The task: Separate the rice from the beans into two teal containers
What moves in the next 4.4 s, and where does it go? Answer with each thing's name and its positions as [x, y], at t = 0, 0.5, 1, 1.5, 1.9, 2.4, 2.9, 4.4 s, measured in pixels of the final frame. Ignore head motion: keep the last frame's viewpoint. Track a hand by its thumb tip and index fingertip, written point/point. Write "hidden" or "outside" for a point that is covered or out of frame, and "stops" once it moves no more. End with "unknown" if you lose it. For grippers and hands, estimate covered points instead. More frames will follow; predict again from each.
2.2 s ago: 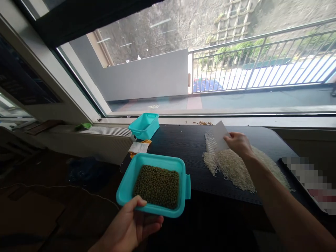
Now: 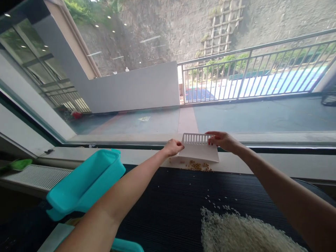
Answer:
white slotted plastic scraper: [198, 148] [198, 153] [196, 157] [194, 157] [196, 156] [195, 154] [179, 147] [196, 154]
small pile of yellow beans: [198, 167] [198, 167] [195, 168] [194, 168] [196, 170] [203, 188] [213, 206] [213, 206]
left hand: [184, 147]/[184, 149] [183, 152]/[182, 156] [182, 158]/[180, 161] [179, 157]/[177, 161] [181, 156]/[179, 160] [173, 162]/[174, 158] [160, 163]/[158, 159] [158, 168]/[160, 163]
right hand: [207, 137]/[205, 135] [207, 142]/[204, 141] [205, 146]/[202, 144] [203, 145]/[200, 143] [206, 146]/[203, 142] [207, 145]/[202, 139] [186, 138]/[185, 136] [211, 148]/[204, 139]

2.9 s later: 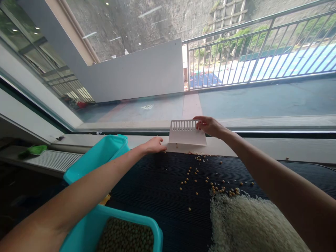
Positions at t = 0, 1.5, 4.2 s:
teal container with green beans: [117, 232] [117, 232] outside
white slotted plastic scraper: [187, 133] [206, 139] outside
left hand: [167, 149]/[166, 145] [166, 153]/[167, 148] outside
right hand: [195, 123]/[194, 121] [224, 132]/[216, 123] outside

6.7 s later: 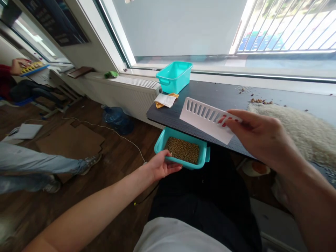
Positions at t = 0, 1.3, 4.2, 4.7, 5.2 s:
teal container with green beans: [182, 149] [205, 107] [206, 102] stops
white slotted plastic scraper: [208, 120] [236, 83] [212, 103] stops
left hand: [172, 158]/[173, 156] [196, 108]/[199, 108] [200, 99]/[204, 94] [201, 98]/[206, 93] [201, 102]/[206, 97]
right hand: [227, 124]/[222, 115] [271, 78]/[264, 72] unknown

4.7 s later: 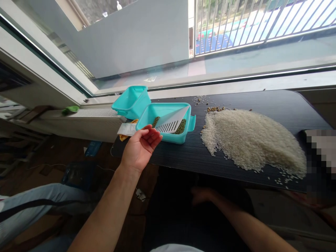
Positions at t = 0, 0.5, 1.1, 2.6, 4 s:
teal container with green beans: [165, 122] [165, 122] [165, 122] [155, 131] [157, 129]
left hand: [148, 130]/[149, 125] [149, 134]/[150, 129] [148, 137]/[154, 141] [146, 142]/[149, 138] [146, 137]/[150, 136]

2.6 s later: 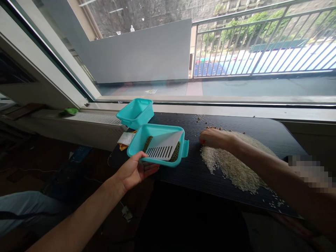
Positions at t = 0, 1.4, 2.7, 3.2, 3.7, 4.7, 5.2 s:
teal container with green beans: [157, 145] [159, 143] [160, 143] [160, 141] [160, 141] [171, 140] [167, 139]
white slotted plastic scraper: [163, 146] [163, 146] [163, 146] [163, 146] [163, 146] [168, 137] [217, 126]
left hand: [150, 156]/[153, 152] [151, 150]/[154, 150] [151, 149]/[154, 149] [151, 150]/[155, 149] [152, 148]/[155, 149] [160, 143]/[165, 147] [156, 146]/[159, 146]
right hand: [201, 146]/[200, 142] [200, 146]/[200, 141] [184, 128]/[179, 129] [198, 149]/[202, 148] [196, 149]/[196, 145] [186, 138]/[180, 142] unknown

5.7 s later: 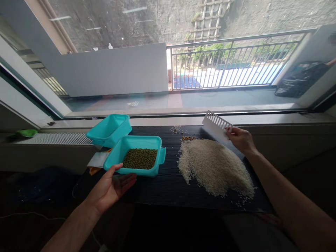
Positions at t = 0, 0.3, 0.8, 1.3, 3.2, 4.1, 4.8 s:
teal container with green beans: [135, 155] [135, 156] [135, 156] [134, 156] [123, 160] stops
white slotted plastic scraper: [217, 127] [208, 126] [194, 125] [184, 125] hidden [192, 129] [190, 121]
left hand: [126, 166]/[126, 167] [125, 166]/[126, 168] [125, 166]/[127, 167] [124, 166]/[126, 167] [176, 143]/[162, 137] [171, 133]/[171, 130] [170, 147]/[163, 139]
right hand: [225, 131]/[226, 129] [214, 130]/[215, 128] [201, 127]/[202, 125] [191, 126]/[192, 123] unknown

